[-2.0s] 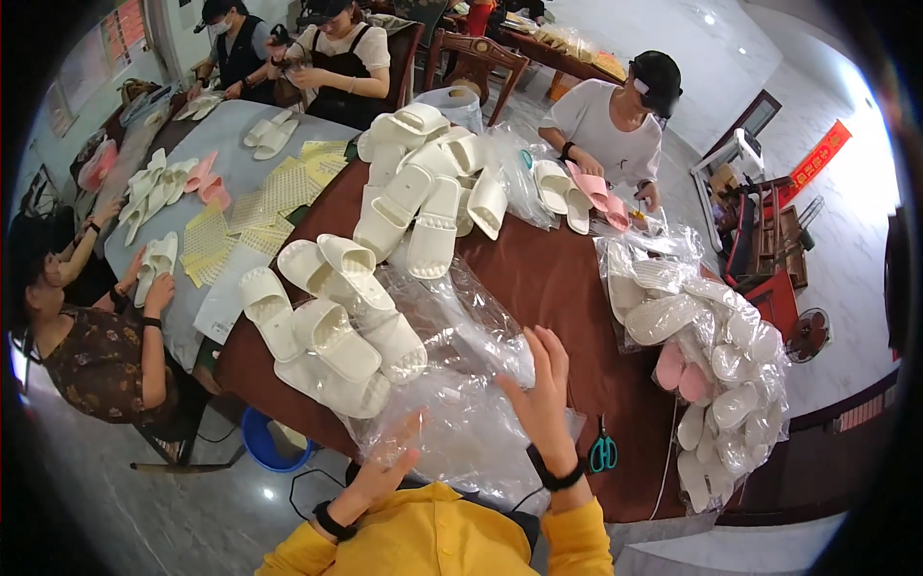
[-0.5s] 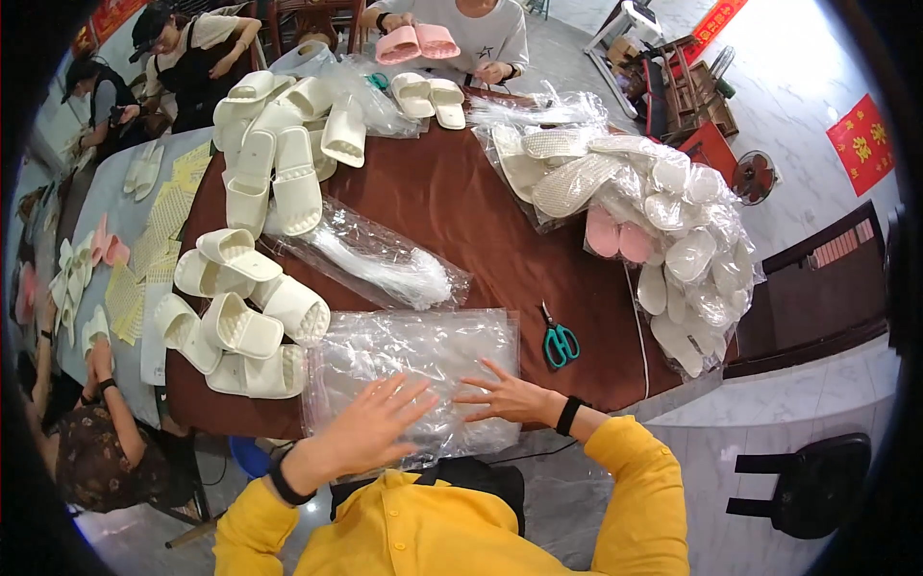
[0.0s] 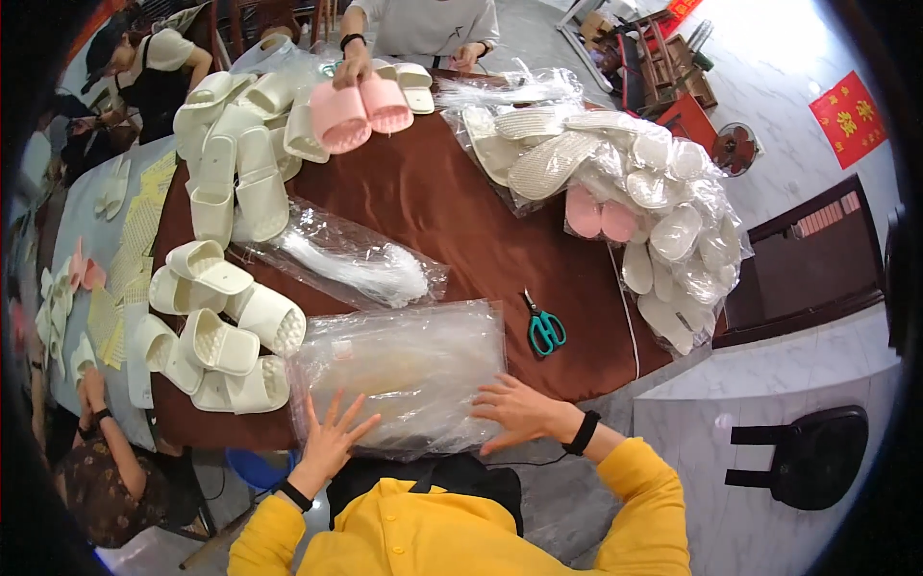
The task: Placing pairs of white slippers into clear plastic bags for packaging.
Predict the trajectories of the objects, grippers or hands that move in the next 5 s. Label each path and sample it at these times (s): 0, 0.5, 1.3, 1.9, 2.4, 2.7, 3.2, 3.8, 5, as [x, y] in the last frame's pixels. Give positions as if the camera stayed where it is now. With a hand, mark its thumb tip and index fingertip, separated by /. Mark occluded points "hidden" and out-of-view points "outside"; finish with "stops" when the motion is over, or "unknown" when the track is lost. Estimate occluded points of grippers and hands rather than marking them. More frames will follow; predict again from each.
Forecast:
clear plastic bag: [689, 235] [689, 235] [688, 240] [604, 241] [266, 373] [275, 368] [184, 355] [211, 341] [390, 384]
pair of white slippers: [689, 235] [689, 235] [693, 237] [606, 229] [246, 365] [254, 349] [165, 326] [179, 308] [211, 300]
left hand: [348, 454]/[380, 418] [337, 438]/[369, 425] [344, 422]/[354, 391] [353, 416]/[365, 391] [284, 350]/[321, 328] [261, 360]/[295, 333] [206, 353]/[231, 318] [236, 374]/[242, 341] [336, 372]/[359, 321]
right hand: [489, 451]/[469, 417] [473, 421]/[442, 403] [660, 261]/[655, 265] [654, 255]/[657, 242] [325, 471]/[291, 455] [378, 357]/[377, 311] [265, 305]/[259, 262] [267, 356]/[256, 316] [481, 389]/[443, 366]

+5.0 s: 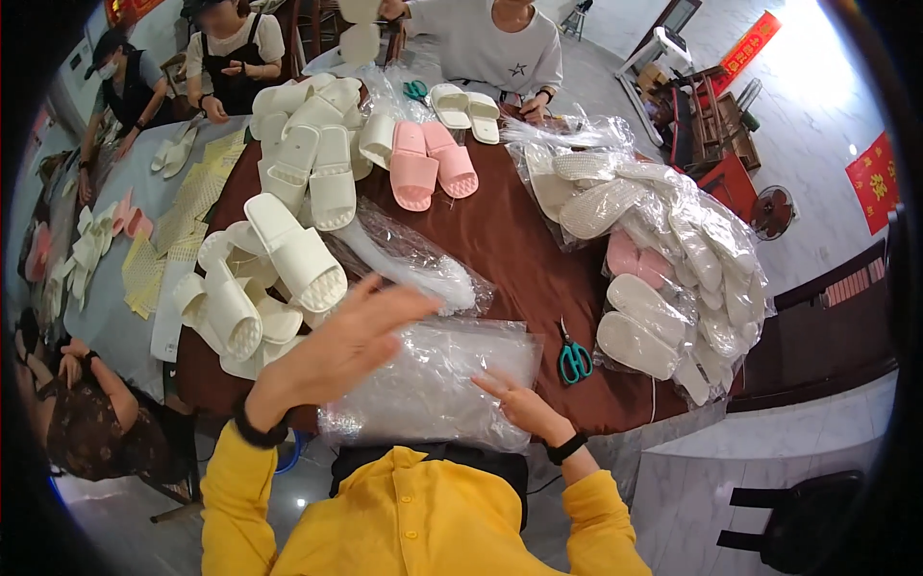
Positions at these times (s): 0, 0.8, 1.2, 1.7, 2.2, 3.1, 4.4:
clear plastic bag: [642, 328] [642, 328] [642, 328] [642, 328] [635, 324] [290, 273] [246, 286]
pair of white slippers: [642, 328] [642, 328] [642, 328] [642, 328] [632, 325] [318, 286] [306, 291]
left hand: [396, 349]/[423, 309] [393, 460]/[415, 412] [374, 454]/[411, 412] [367, 445]/[401, 410] [379, 408]/[390, 378] [293, 339]/[327, 317] [340, 351]/[342, 321]
right hand: [506, 407]/[476, 379] [495, 429]/[501, 382] [490, 457]/[476, 408] [517, 416]/[516, 390] [618, 345]/[625, 355] [394, 356]/[388, 313] [370, 241]/[361, 221]

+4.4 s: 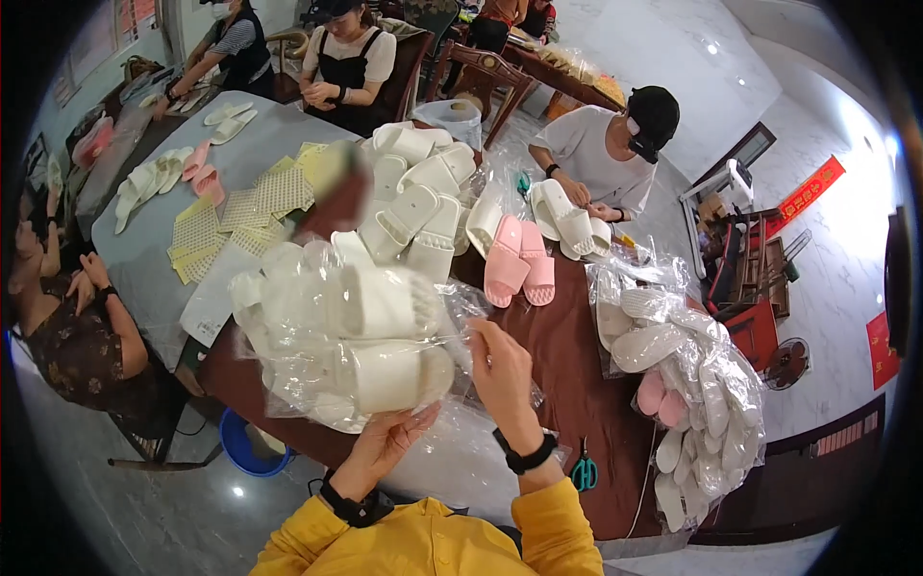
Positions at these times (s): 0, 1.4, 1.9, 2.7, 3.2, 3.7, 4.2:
clear plastic bag: [361, 346] [410, 326] [625, 362] [475, 462] [464, 486] [486, 487] [475, 475]
pair of white slippers: [372, 340] [346, 308] [334, 367] stops
left hand: [405, 417]/[412, 389] [428, 472]/[444, 436] [433, 469]/[448, 433] [435, 466]/[442, 426] [423, 473]/[437, 437] [486, 432]/[508, 414] [397, 478]/[399, 472]
right hand: [478, 338]/[476, 318] [466, 319]/[468, 236] [684, 423]/[731, 379] [538, 491]/[556, 457] [520, 496]/[548, 467] [501, 491]/[547, 462] [496, 489]/[548, 462]

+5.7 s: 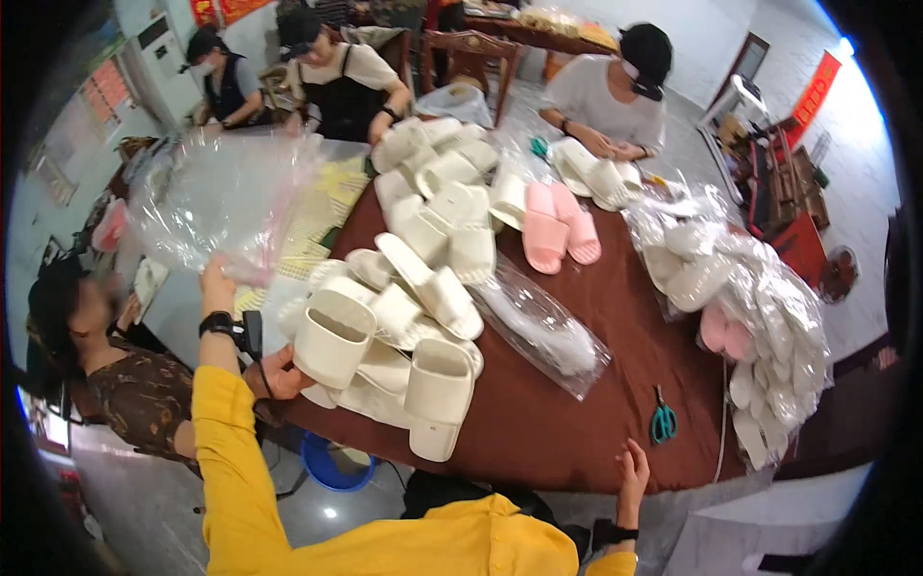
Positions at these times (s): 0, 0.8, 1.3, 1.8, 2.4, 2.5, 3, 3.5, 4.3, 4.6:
stack of clear plastic bags: [224, 202] [191, 239] [209, 195] [209, 228] hidden hidden hidden hidden hidden hidden
left hand: [218, 247]/[220, 244] [189, 257]/[187, 257] [205, 218]/[197, 218] [211, 257]/[216, 257] [312, 439]/[317, 447] [355, 504]/[360, 497] [405, 526]/[401, 516] [355, 514]/[355, 503] [310, 538]/[317, 530] [348, 521]/[350, 512]
right hand: [629, 453]/[629, 442] [594, 444]/[595, 430] [590, 446]/[593, 431] [585, 462]/[588, 448] [661, 568]/[670, 554] [611, 565]/[618, 549] [518, 566]/[522, 552] [498, 562]/[499, 557] outside outside

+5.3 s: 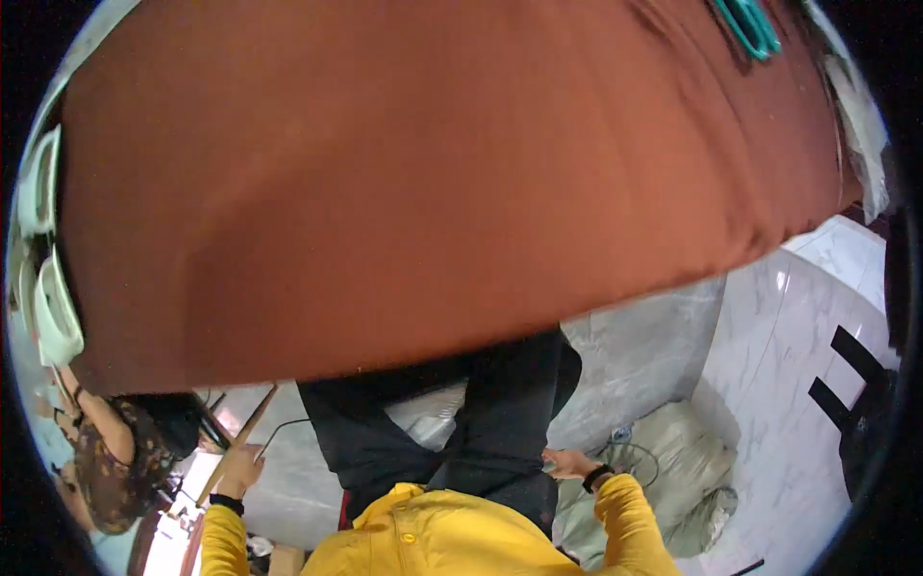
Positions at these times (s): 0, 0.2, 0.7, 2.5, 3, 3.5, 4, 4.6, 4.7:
white slipper: [58, 310] [58, 310] [58, 310] [58, 310] [58, 310] [66, 334] [124, 351] [189, 217] [174, 236]
white slipper: [39, 184] [39, 184] [39, 184] [39, 184] [39, 184] [39, 184] [39, 184] [123, 136] [131, 161]
left hand: [265, 453]/[263, 443] [263, 385]/[265, 377] [393, 316]/[366, 282] [344, 451]/[336, 427] [158, 446]/[163, 448] [86, 328]/[58, 322] [193, 303]/[125, 226] [155, 252]/[114, 201] [185, 278]/[134, 226]
right hand: [549, 480]/[544, 457] [545, 452]/[540, 425] [539, 391]/[547, 390] [688, 215]/[693, 221] [712, 185]/[715, 186] [669, 258]/[667, 231] [714, 434]/[736, 316] [346, 190]/[238, 58] [337, 170]/[219, 60]

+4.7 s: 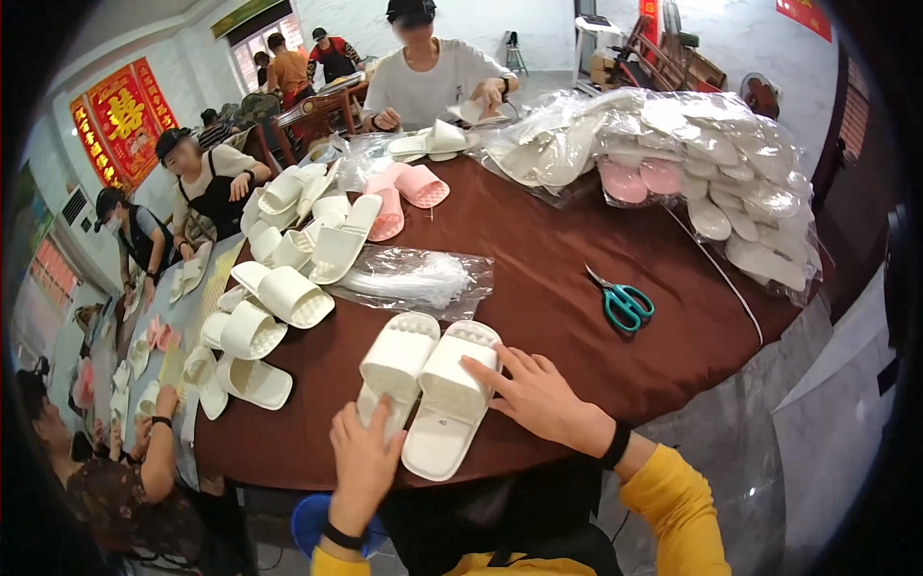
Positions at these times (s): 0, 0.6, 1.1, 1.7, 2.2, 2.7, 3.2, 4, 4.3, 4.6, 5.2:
white slipper: [451, 399] [462, 402] [462, 402] [462, 402] [462, 402] [462, 402] [462, 402] [465, 404] [475, 396] [474, 392] [473, 415]
white slipper: [395, 372] [400, 391] [398, 390] [396, 391] [402, 391] [386, 415] [386, 415] [386, 415] [395, 406] [396, 406] [400, 429]
thin white plastic tie: hidden hidden [490, 280] [547, 357] [627, 468] [499, 463] [502, 513] [407, 429] [411, 380] hidden hidden
left hand: [395, 436]/[382, 399] [452, 448]/[423, 425] [464, 453]/[429, 427] [466, 421]/[439, 391] [468, 406]/[449, 389] [504, 524]/[510, 501] [483, 514]/[472, 507] [405, 446]/[399, 443] [426, 413]/[414, 402] [455, 418]/[422, 381] [467, 433]/[426, 400]
right hand: [494, 402]/[472, 356] [486, 274]/[481, 268] [502, 263]/[500, 268] [653, 353]/[647, 356] [685, 468]/[689, 466] [573, 556]/[580, 540] [742, 478]/[732, 468] [466, 414]/[461, 380] [457, 396]/[463, 384] [454, 384]/[468, 388] [459, 418]/[462, 413]

